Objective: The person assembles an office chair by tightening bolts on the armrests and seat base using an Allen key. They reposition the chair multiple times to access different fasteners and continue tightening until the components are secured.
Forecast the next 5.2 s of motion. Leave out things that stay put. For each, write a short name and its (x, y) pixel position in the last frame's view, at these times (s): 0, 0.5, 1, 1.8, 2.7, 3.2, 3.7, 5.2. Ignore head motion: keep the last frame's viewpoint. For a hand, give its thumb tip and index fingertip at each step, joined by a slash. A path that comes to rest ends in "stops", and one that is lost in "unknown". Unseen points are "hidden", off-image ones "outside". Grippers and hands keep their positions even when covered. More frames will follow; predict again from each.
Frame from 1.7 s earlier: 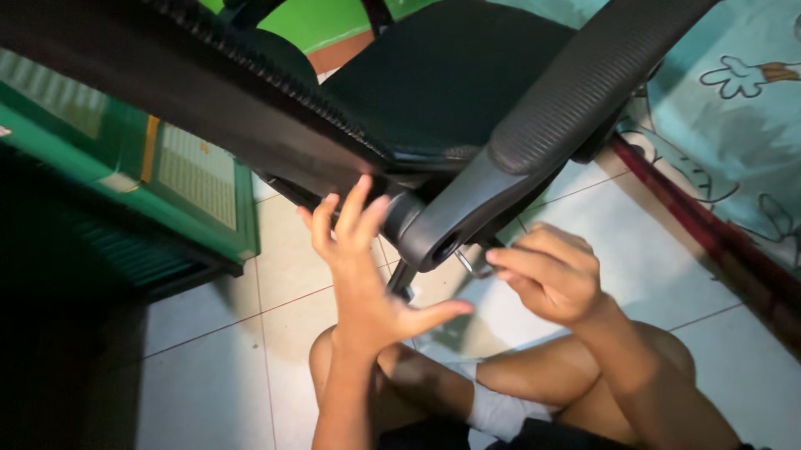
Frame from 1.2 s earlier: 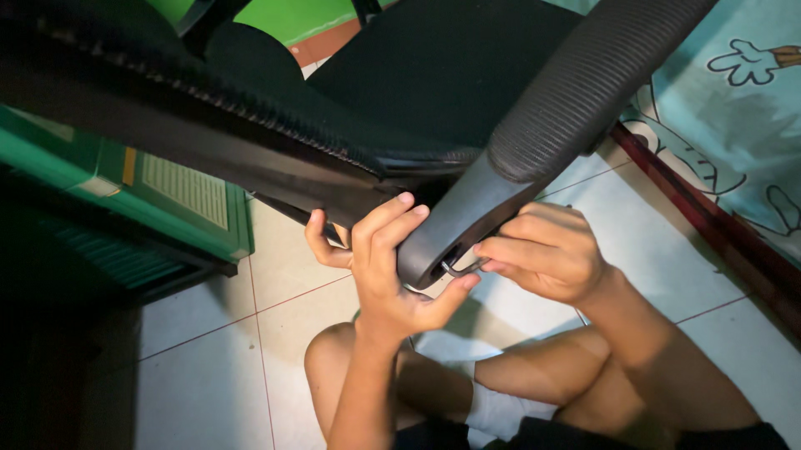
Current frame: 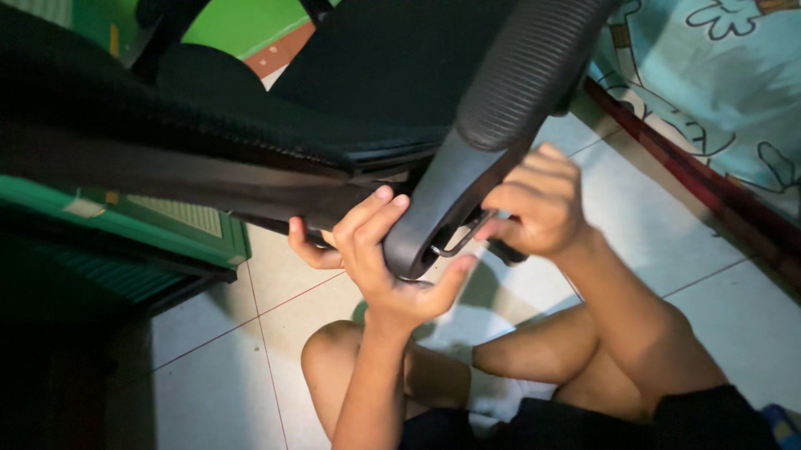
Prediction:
black office chair: (357, 138) (356, 130) (345, 142) (352, 171) (338, 163) (332, 159) (335, 148) (327, 166)
metal Allen key: (468, 236) (468, 230) (475, 241) (481, 296) (479, 286) (480, 283) (480, 265) (482, 286)
left hand: (472, 250)/(400, 205) (465, 239)/(396, 198) (463, 249)/(411, 206) (476, 305)/(314, 248) (463, 297)/(300, 252) (465, 282)/(303, 256) (466, 282)/(301, 255) (431, 310)/(269, 259)
right hand: (467, 231)/(491, 203) (468, 231)/(490, 214) (484, 242)/(488, 251) (502, 299)/(486, 339) (489, 304)/(472, 344) (479, 293)/(463, 339) (474, 287)/(452, 300) (485, 278)/(496, 267)

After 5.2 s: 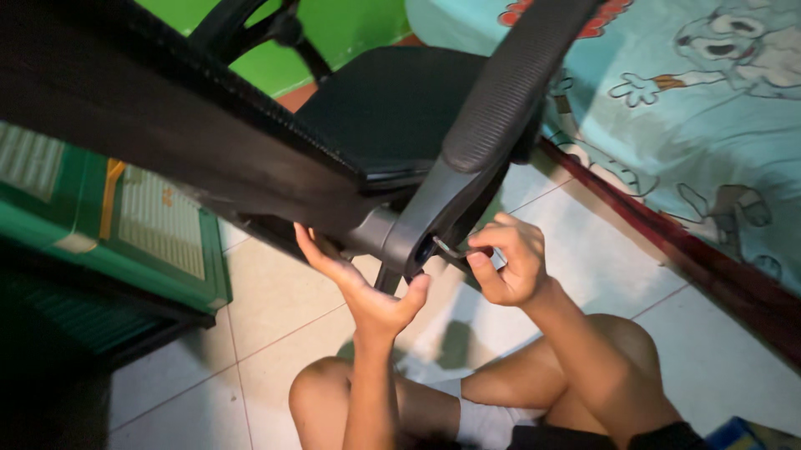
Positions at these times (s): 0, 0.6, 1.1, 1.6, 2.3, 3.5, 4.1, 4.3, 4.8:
black office chair: (357, 156) (355, 166) (359, 166) (364, 164) (362, 167) (365, 170) (353, 177) (376, 171) (381, 157)
metal Allen key: (466, 254) (453, 255) (452, 255) (452, 252) (457, 265) (475, 266) (505, 243) (521, 266) (539, 291)
left hand: (427, 272)/(301, 229) (452, 269)/(304, 232) (450, 260)/(303, 231) (444, 260)/(307, 235) (450, 263)/(305, 235) (468, 270)/(341, 240) (498, 275)/(364, 258) (507, 249)/(404, 226) (483, 274)/(377, 234)
right hand: (468, 247)/(476, 238) (460, 247)/(461, 238) (460, 245)/(463, 235) (465, 252)/(463, 236) (455, 259)/(458, 252) (476, 270)/(461, 270) (515, 248)/(486, 254) (497, 281)/(472, 303) (532, 316)/(515, 295)

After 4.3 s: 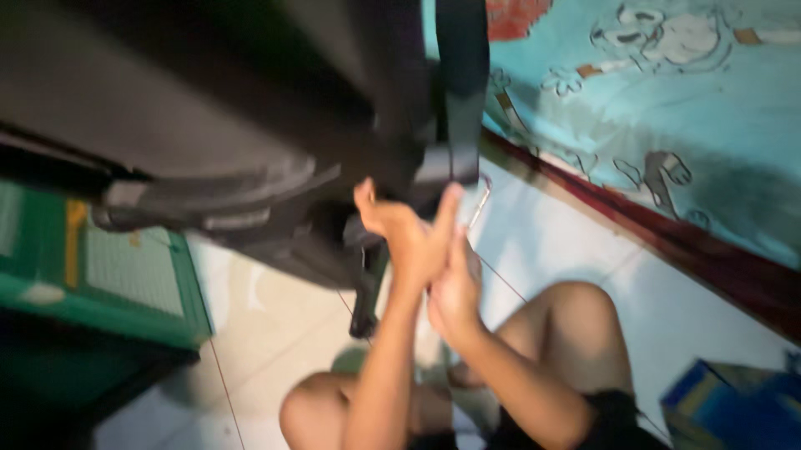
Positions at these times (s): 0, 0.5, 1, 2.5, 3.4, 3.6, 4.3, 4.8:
black office chair: (338, 138) (341, 130) (361, 136) (362, 137) (350, 145) (349, 144) (368, 135) (379, 131)
metal Allen key: (477, 209) (494, 224) (456, 215) (435, 195) (439, 218) (434, 210) (465, 193) (462, 204)
left hand: (460, 189)/(370, 183) (445, 220)/(348, 199) (412, 227)/(315, 188) (422, 221)/(320, 191) (433, 227)/(318, 195) (430, 226)/(321, 191) (444, 224)/(340, 196) (438, 220)/(335, 191)
right hand: (459, 227)/(441, 250) (491, 245)/(475, 233) (462, 216)/(451, 209) (430, 199)/(439, 188) (434, 214)/(438, 210) (430, 209)/(436, 207) (461, 192)/(467, 186) (454, 202)/(457, 195)

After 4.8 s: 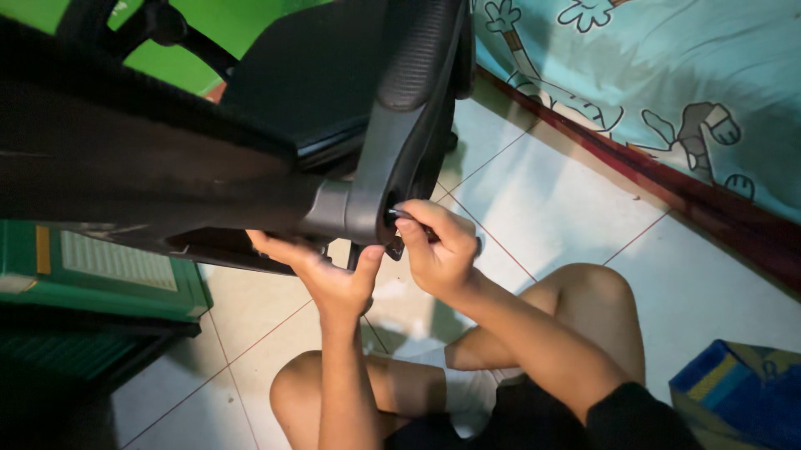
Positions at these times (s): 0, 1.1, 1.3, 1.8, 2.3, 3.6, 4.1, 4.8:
black office chair: (294, 138) (286, 135) (289, 139) (295, 132) (295, 131) (303, 131) (333, 135) (327, 132)
metal Allen key: (413, 221) (397, 217) (392, 217) (409, 217) (417, 208) (471, 220) (437, 225) (451, 189)
left hand: (380, 249)/(254, 218) (369, 251)/(250, 214) (370, 255)/(250, 217) (387, 246)/(269, 214) (402, 237)/(273, 212) (388, 247)/(248, 217) (387, 245)/(276, 193) (390, 240)/(271, 198)
right hand: (403, 220)/(407, 210) (388, 227)/(393, 205) (389, 227)/(390, 207) (393, 213)/(404, 202) (412, 205)/(421, 210) (468, 217)/(463, 208) (434, 221)/(433, 205) (430, 209)/(406, 200)

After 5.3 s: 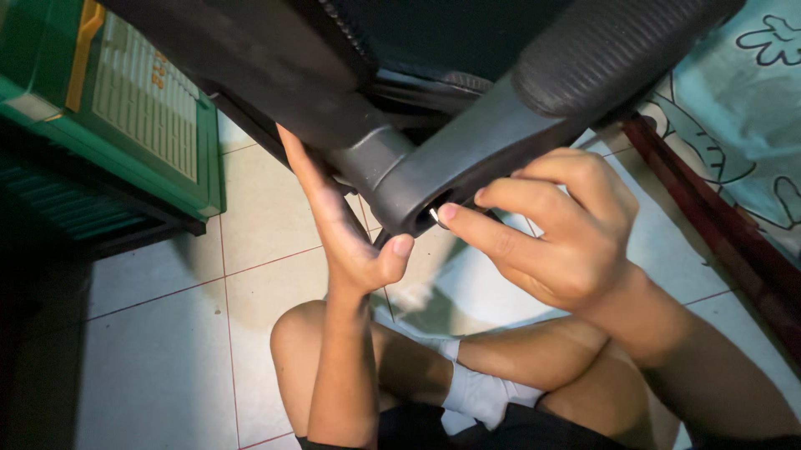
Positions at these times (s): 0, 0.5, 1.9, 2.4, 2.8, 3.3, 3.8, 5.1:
black office chair: (388, 75) (394, 74) (437, 69) (440, 70) (441, 70) (441, 68) (425, 64) (369, 94)
metal Allen key: (457, 219) (475, 230) (492, 265) (507, 230) (516, 231) (513, 229) (481, 307) (452, 326)
left hand: (413, 239)/(295, 134) (428, 232)/(294, 130) (477, 250)/(329, 126) (479, 249)/(331, 126) (480, 250)/(332, 129) (476, 239)/(333, 128) (470, 238)/(329, 132) (458, 244)/(320, 130)
right hand: (465, 220)/(442, 206) (472, 214)/(457, 205) (501, 237)/(518, 227) (509, 226)/(532, 221) (511, 226)/(534, 221) (513, 227)/(532, 220) (506, 236)/(516, 225) (497, 238)/(484, 234)

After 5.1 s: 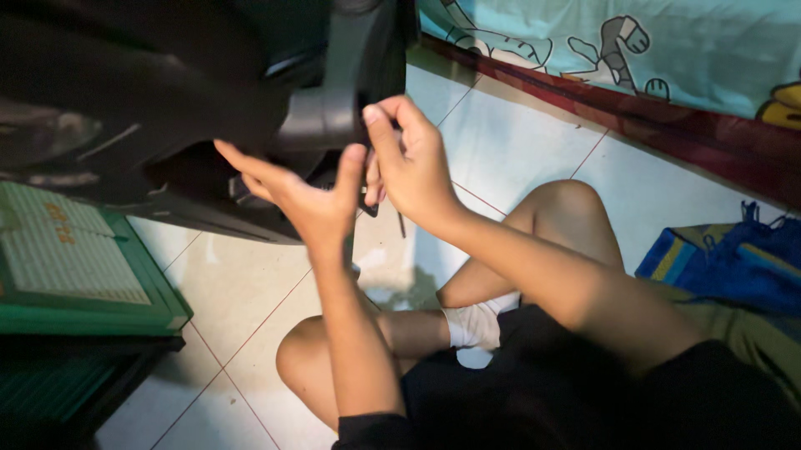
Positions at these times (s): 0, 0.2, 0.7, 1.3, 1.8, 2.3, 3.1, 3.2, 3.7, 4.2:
black office chair: (232, 87) (200, 96) (145, 113) (141, 132) (165, 125) (180, 122) (238, 115) (241, 117) (300, 130) (320, 141)
metal Allen key: (396, 200) (391, 163) (399, 151) (412, 158) (397, 208) (432, 124) (454, 198) (454, 195) (423, 168) (413, 164)
left hand: (357, 146)/(220, 141) (363, 126)/(230, 117) (359, 103)/(268, 121) (362, 99)/(270, 114) (359, 140)/(259, 146) (361, 149)/(233, 164) (366, 234)/(348, 231) (408, 215)/(389, 207) (373, 183)/(362, 164) (375, 185)/(364, 163)
right hand: (369, 117)/(366, 127) (382, 92)/(380, 110) (382, 61)/(390, 116) (379, 49)/(398, 108) (373, 110)/(381, 161) (430, 116)/(430, 147) (459, 196)/(448, 197) (459, 191)/(446, 192) (419, 175)/(413, 166) (394, 182)/(389, 169)

